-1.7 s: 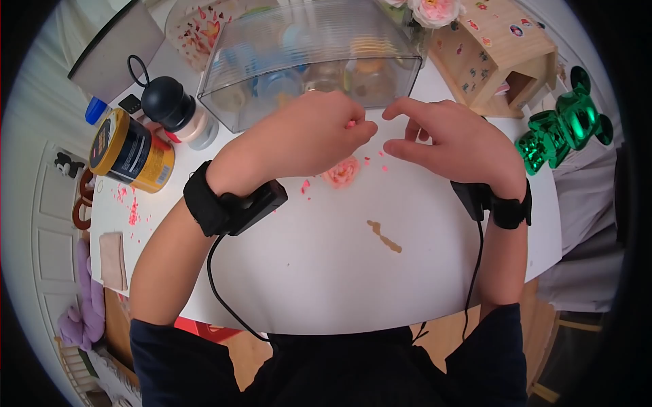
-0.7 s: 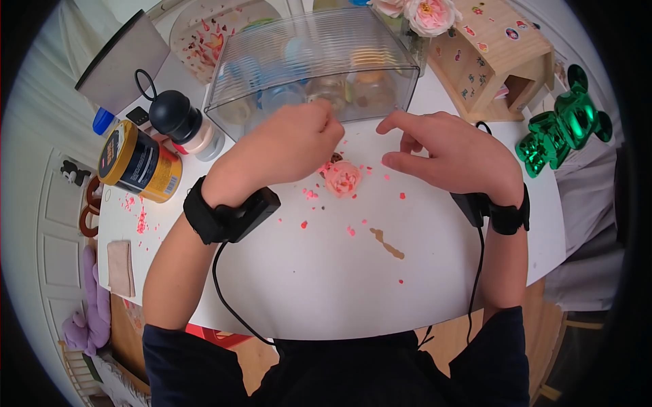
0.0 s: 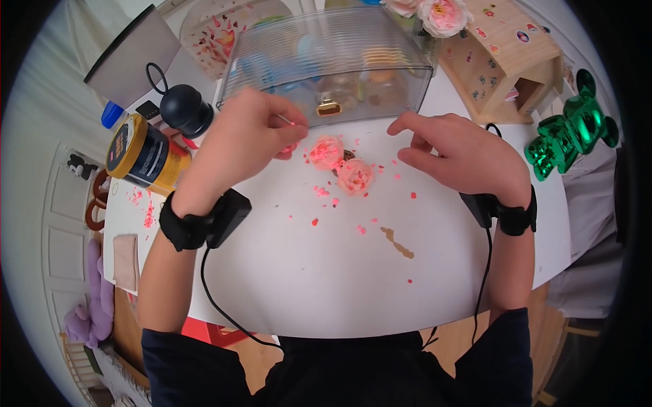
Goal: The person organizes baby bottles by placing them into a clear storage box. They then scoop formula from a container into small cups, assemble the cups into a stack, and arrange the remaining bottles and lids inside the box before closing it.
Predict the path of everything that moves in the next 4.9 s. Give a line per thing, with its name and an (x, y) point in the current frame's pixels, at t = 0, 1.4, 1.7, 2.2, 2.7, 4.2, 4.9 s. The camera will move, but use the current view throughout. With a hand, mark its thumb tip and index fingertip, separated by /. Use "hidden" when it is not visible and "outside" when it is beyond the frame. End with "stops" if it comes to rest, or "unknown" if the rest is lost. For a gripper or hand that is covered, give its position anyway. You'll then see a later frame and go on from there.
left hand: (301, 129)/(298, 131) (363, 161)/(357, 159) (357, 157)/(345, 156) (353, 164)/(354, 158) (299, 225)/(300, 194) (317, 209)/(317, 203) (336, 183)/(334, 174)
right hand: (406, 155)/(401, 137) (400, 167)/(397, 146) (399, 169)/(396, 147) (398, 168)/(395, 147) (400, 163)/(397, 142) (397, 167)/(399, 140) (394, 166)/(395, 140)

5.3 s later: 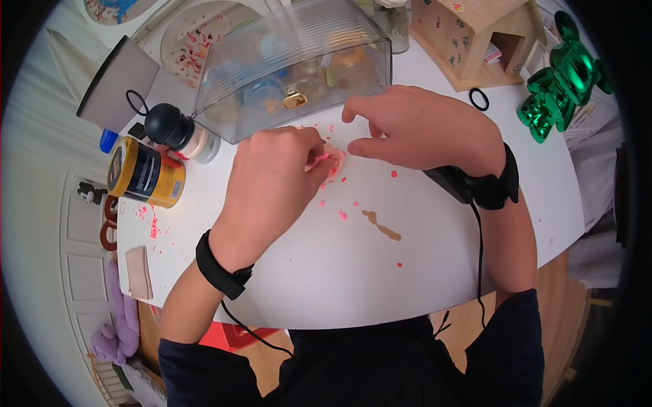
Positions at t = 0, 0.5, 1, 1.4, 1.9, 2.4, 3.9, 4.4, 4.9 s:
small brown pot with pink artificial roses: (332, 161) (332, 161) (332, 161) (332, 161) (332, 161) (332, 161) (302, 151) (303, 156) (297, 149)
pink artificial rose head: (295, 142) (295, 142) (295, 142) (295, 142) (295, 142) hidden (295, 145) (299, 164) (300, 164)
left hand: (322, 162)/(314, 155) (323, 160)/(314, 153) (282, 189)/(267, 183) (317, 201)/(299, 181) (303, 195)/(302, 188) (319, 163)/(316, 158) (288, 170)/(278, 127) (293, 183)/(293, 147) (286, 177)/(285, 153)
right hand: (359, 145)/(360, 119) (358, 146)/(362, 120) (358, 146)/(361, 120) (359, 148)/(362, 122) (358, 151)/(361, 124) (359, 149)/(360, 126) (322, 166)/(327, 145) (334, 170)/(329, 146) (341, 158)/(325, 144)

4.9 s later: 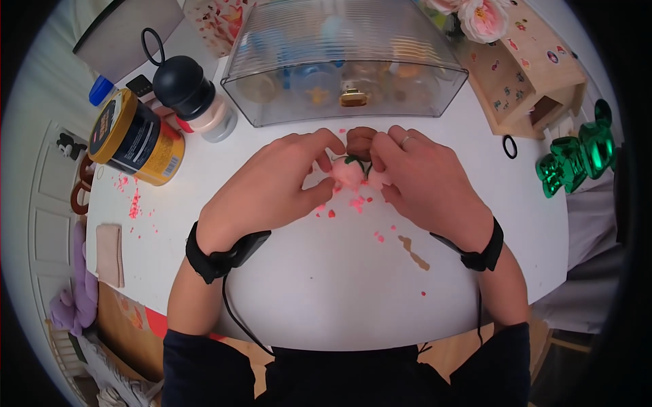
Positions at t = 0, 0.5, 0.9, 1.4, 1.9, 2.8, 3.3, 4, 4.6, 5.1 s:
small brown pot with pink artificial roses: (362, 159) (354, 149) (351, 140) (348, 155) (339, 154) (370, 151) (373, 155) (378, 161) (379, 148) (398, 126)
pink artificial rose head: (347, 173) (345, 173) (339, 164) (339, 182) (324, 174) (350, 197) (330, 160) (320, 158) (318, 150) (331, 138)
left hand: (332, 186)/(336, 156) (342, 162)/(341, 136) (335, 156)/(332, 118) (335, 167)/(327, 157) (323, 150)/(328, 160) (347, 210)/(339, 180) (320, 186)/(325, 153) (313, 185)/(329, 148) (314, 181)/(329, 132) (341, 179)/(334, 111)
right hand: (393, 177)/(385, 159) (387, 163)/(385, 151) (382, 170)/(373, 149) (387, 159)/(373, 126) (376, 182)/(344, 128) (385, 172)/(368, 149) (388, 180)/(373, 143) (377, 182)/(374, 142) (370, 169)/(380, 135) (411, 88)/(381, 119)

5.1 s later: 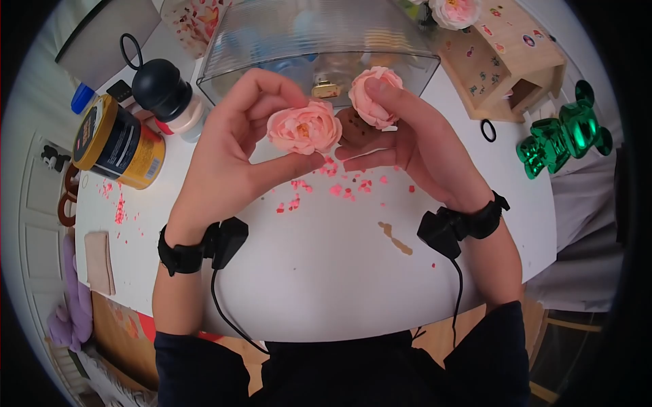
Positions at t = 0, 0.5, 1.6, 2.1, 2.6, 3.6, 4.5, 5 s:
small brown pot with pink artificial roses: (367, 112) (363, 108) (365, 114) (367, 121) (372, 115) (352, 132) (338, 140) (322, 145)
pink artificial rose head: (304, 129) (310, 111) (323, 132) (340, 149) (338, 150) (339, 167) (319, 167) (295, 165)
left hand: (314, 167)/(304, 102) (327, 142)/(296, 93) (321, 171)/(295, 148) (339, 165)/(321, 140) (347, 174)/(326, 122) (330, 162)/(322, 119) (344, 175)/(337, 69) (311, 169)/(333, 98)
right hand: (376, 74)/(350, 107) (377, 68)/(347, 103) (363, 91)/(361, 119) (367, 109)/(371, 118) (371, 100)/(363, 105) (349, 129)/(334, 123) (347, 132)/(322, 115) (353, 155)/(330, 106)

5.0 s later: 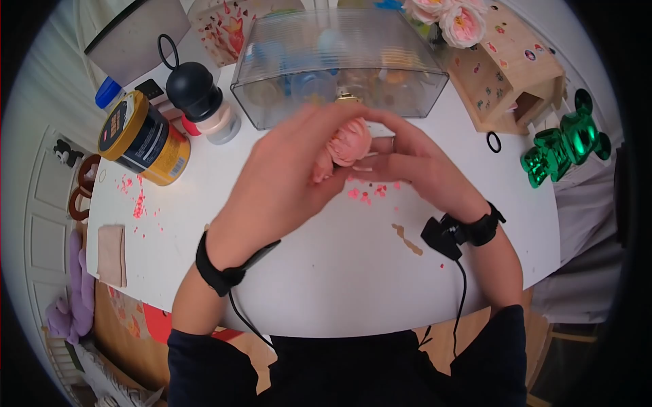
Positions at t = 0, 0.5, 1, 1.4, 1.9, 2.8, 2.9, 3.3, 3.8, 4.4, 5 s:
small brown pot with pink artificial roses: (346, 149) (176, 200) (193, 181) (194, 159) (189, 168) stops
pink artificial rose head: (323, 165) (167, 213) (170, 201) (173, 191) (177, 179) stops
pink confetti bits: (365, 193) (365, 193) (365, 193) (365, 193) (365, 193) (365, 193) (416, 217) (427, 204) (407, 201) (403, 199) (360, 186)
left hand: (337, 169)/(359, 107) (190, 214)/(178, 180) (200, 198)/(189, 160) (196, 175)/(188, 134) (294, 195)/(254, 150) (389, 192)/(345, 139) (385, 176)/(346, 126) (392, 190)/(368, 154) (380, 164)/(364, 138) (385, 179)/(372, 153) (292, 152)/(290, 144)
right hand: (374, 158)/(353, 116) (430, 156)/(429, 163) (426, 164)/(427, 170) (424, 169)/(425, 174) (413, 181)/(416, 185) (413, 193)/(410, 175) (413, 193)/(409, 174) (409, 200)/(400, 180) (412, 200)/(400, 184) (412, 202)/(401, 179) (399, 168)/(375, 154)

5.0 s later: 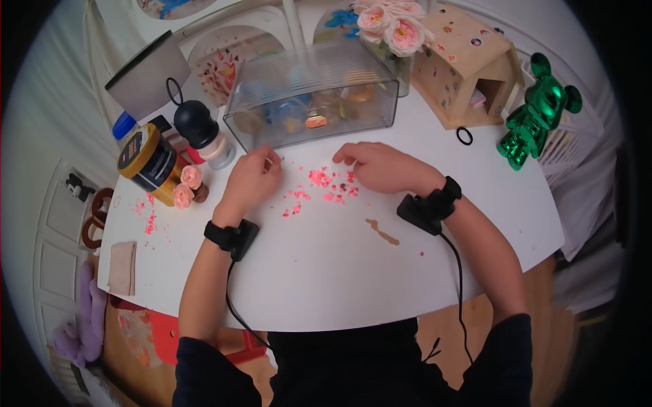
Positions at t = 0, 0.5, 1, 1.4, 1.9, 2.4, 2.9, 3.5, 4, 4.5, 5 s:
pink confetti bits: (326, 184) (324, 184) (323, 188) (314, 195) (327, 196) (327, 196) (327, 196) (327, 196) (327, 196) (327, 196) (319, 196)
left hand: (275, 169)/(274, 163) (269, 175)/(282, 167) (276, 196)/(296, 194) (260, 199)/(266, 199) (261, 192)/(270, 188) (272, 203)/(285, 196) (275, 197)/(275, 197) (270, 201)/(263, 202) (270, 203)/(263, 201) (274, 212)/(275, 208) (272, 213)/(277, 196)
right hand: (363, 168)/(344, 161) (329, 165)/(335, 170) (322, 164)/(319, 162) (309, 175)/(314, 181) (375, 163)/(377, 163) (357, 159)/(366, 164) (361, 183)/(367, 184) (422, 249)/(435, 247) (375, 212)/(385, 210) (361, 206)/(368, 204) (345, 205)/(340, 191)

